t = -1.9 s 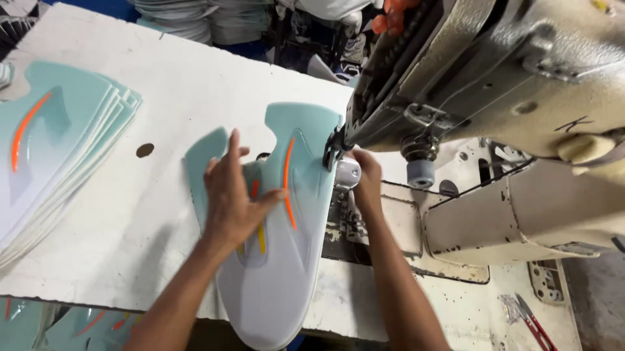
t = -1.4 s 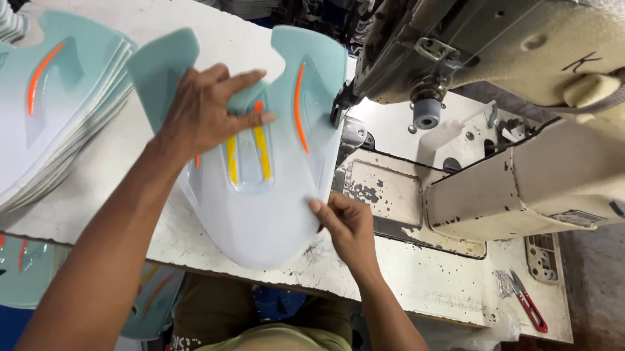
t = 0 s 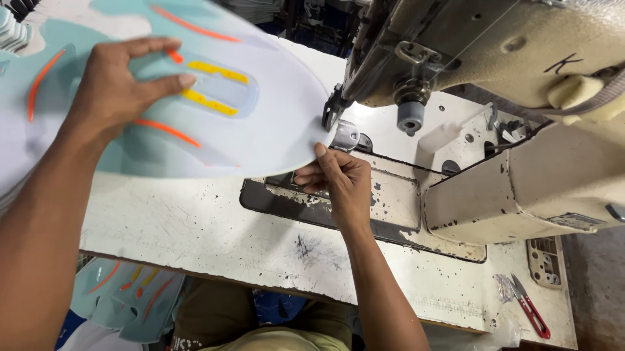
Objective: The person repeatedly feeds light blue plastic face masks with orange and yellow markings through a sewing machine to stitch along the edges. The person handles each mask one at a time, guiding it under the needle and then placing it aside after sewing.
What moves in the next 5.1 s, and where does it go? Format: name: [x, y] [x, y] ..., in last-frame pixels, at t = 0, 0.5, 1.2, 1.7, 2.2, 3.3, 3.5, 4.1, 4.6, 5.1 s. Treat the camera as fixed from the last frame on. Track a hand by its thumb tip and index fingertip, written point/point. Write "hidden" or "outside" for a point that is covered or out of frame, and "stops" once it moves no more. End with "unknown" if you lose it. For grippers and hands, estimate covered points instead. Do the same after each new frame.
light blue mask with orange and yellow markings: [205, 93] [232, 166] [279, 137] [274, 101] [293, 82] [279, 81] [279, 81] [279, 81] [279, 81] [332, 24]
light blue mask with orange and yellow markings: [34, 102] [34, 102] [34, 102] [34, 102] [34, 102] [239, 235] [240, 229] [254, 213] [266, 184] [254, 154]
left hand: [190, 86]/[174, 45] [240, 221]/[224, 180] [275, 215]/[255, 164] [308, 154]/[298, 129] [312, 131]/[297, 92] [286, 198]/[297, 156] [285, 175]/[285, 128] [297, 166]/[291, 126] [336, 141]/[313, 99] [336, 129]/[307, 80]
right hand: [321, 148]/[308, 162] [321, 157]/[310, 165] [314, 174]/[308, 181] [420, 175]/[437, 166] [559, 231]/[563, 228] [308, 209]/[303, 203] [312, 201]/[308, 192] [318, 182]/[316, 182] [367, 134]/[368, 130] [345, 80]/[345, 70]

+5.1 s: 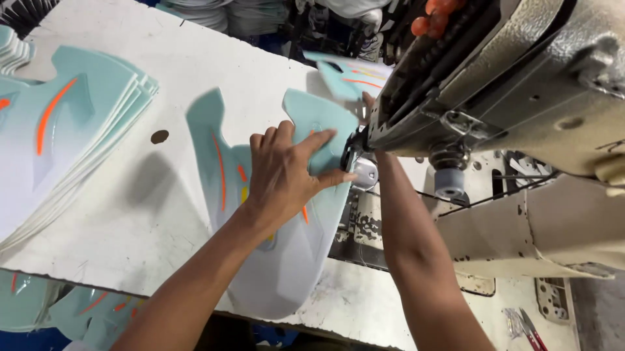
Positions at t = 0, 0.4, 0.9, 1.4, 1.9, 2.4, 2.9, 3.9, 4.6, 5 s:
light blue mask with orange and yellow markings: [273, 219] [275, 220] [269, 169] [271, 129] [224, 140] [233, 211] [267, 178] [297, 128] [304, 129] [304, 129]
light blue mask with orange and yellow markings: [44, 137] [44, 137] [44, 137] [44, 137] [44, 137] [44, 137] [44, 137] [44, 137] [71, 123] [48, 155]
left hand: [354, 185]/[326, 131] [284, 200]/[269, 140] [292, 137]/[285, 89] [283, 94]/[266, 52] [201, 145]/[184, 81] [239, 265]/[223, 223] [281, 216]/[258, 169] [332, 182]/[328, 153] [106, 139]/[56, 82] [97, 121]/[50, 50]
right hand: [356, 120]/[357, 110] [323, 287]/[321, 274] [332, 227]/[322, 230] [347, 208]/[335, 206] [344, 208]/[333, 213] [344, 206]/[333, 207] [318, 277]/[312, 270] [614, 295]/outside [614, 292]/outside [619, 314]/outside

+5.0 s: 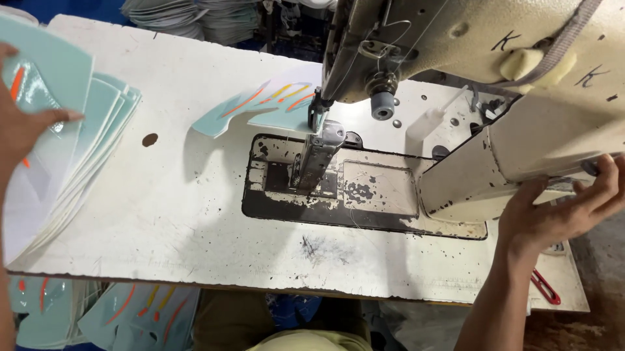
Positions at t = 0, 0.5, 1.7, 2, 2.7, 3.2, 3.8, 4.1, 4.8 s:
light blue mask with orange and yellow markings: [273, 102] [273, 102] [273, 102] [268, 71] hidden hidden hidden hidden hidden
light blue mask with orange and yellow markings: [39, 137] [243, 242] [240, 181] [243, 161] [241, 180] [226, 132] [221, 89] [188, 100] [207, 167]
left hand: [80, 115]/[29, 59] [279, 206]/[278, 164] [310, 140]/[282, 103] [312, 134]/[281, 94] [252, 157]/[220, 103] [246, 101]/[231, 62] [226, 59]/[203, 23] [174, 85]/[147, 46] [233, 211]/[208, 176]
right hand: [550, 190]/[595, 164] [301, 217]/[295, 214] [329, 150]/[325, 148] [311, 107]/[312, 95] [302, 226]/[304, 233] [293, 172]/[287, 184] [302, 148]/[290, 163] [302, 148]/[291, 167] [299, 156]/[292, 168]

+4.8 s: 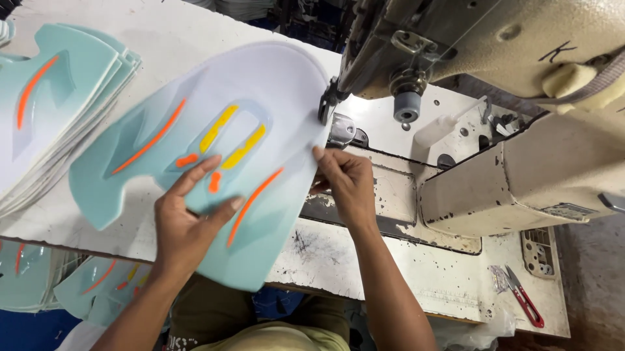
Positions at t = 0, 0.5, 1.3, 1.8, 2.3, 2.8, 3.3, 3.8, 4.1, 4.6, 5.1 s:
light blue mask with orange and yellow markings: [225, 156] [265, 130] [277, 83] [290, 90] [284, 88] [284, 88] [284, 88] [284, 88] [284, 88] [305, 40] hidden
light blue mask with orange and yellow markings: [34, 112] [34, 112] [34, 112] [34, 112] [46, 83] [216, 280] [241, 239] [253, 223] [254, 206] [252, 130] [252, 171]
left hand: [243, 203]/[220, 162] [258, 175]/[228, 121] [311, 139]/[305, 111] [307, 135]/[276, 81] [96, 113]/[26, 34] [277, 193]/[280, 152] [296, 169]/[296, 125] [306, 167]/[296, 122] [327, 153]/[305, 107] [330, 142]/[305, 97] [269, 163]/[242, 100]
right hand: [318, 151]/[308, 163] [306, 198]/[301, 202] [579, 210]/[613, 203] [558, 218]/[584, 209] [575, 219]/outside [294, 220]/[290, 201] [309, 207]/[303, 196] [313, 183]/[309, 181] [329, 163]/[321, 158] [330, 99]/[331, 79] [350, 225]/[329, 216]

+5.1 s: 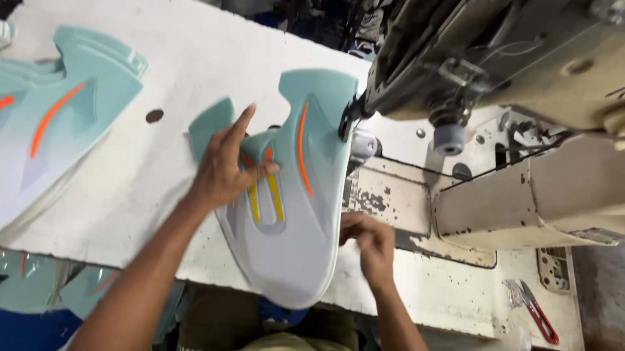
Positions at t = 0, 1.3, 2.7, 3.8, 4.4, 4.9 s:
light blue mask with orange and yellow markings: [273, 190] [236, 81] [285, 163] [279, 109] [274, 101] [274, 101]
light blue mask with orange and yellow markings: [44, 132] [44, 132] [44, 132] [44, 132] outside [235, 253]
left hand: [278, 171]/[250, 106] [220, 35]/outside [292, 233]/[271, 179] [309, 143]/[287, 86] [106, 120]/[75, 49] [288, 196]/[292, 152]
right hand: [361, 234]/[338, 224] [332, 158]/[322, 163] [329, 188]/[325, 183] unknown

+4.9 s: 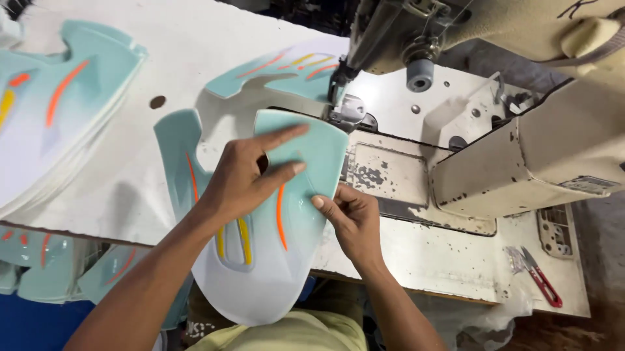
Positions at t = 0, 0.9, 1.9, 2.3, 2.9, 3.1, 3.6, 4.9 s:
light blue mask with orange and yellow markings: [249, 219] [278, 170] [276, 149] [267, 113] [249, 70] [224, 86] [238, 147] [297, 85]
left hand: [299, 170]/[304, 129] [340, 140]/[321, 97] [286, 134]/[274, 78] [288, 86]/[280, 37] [240, 32]/outside [208, 77]/[184, 28] [251, 191]/[233, 153] [331, 132]/[324, 100]
right hand: [316, 200]/[311, 195] [343, 147]/[331, 153] [330, 206]/[324, 208] [322, 172]/[315, 177] [331, 145]/[319, 155] [328, 144]/[316, 155] [325, 166]/[320, 175] [606, 237]/outside

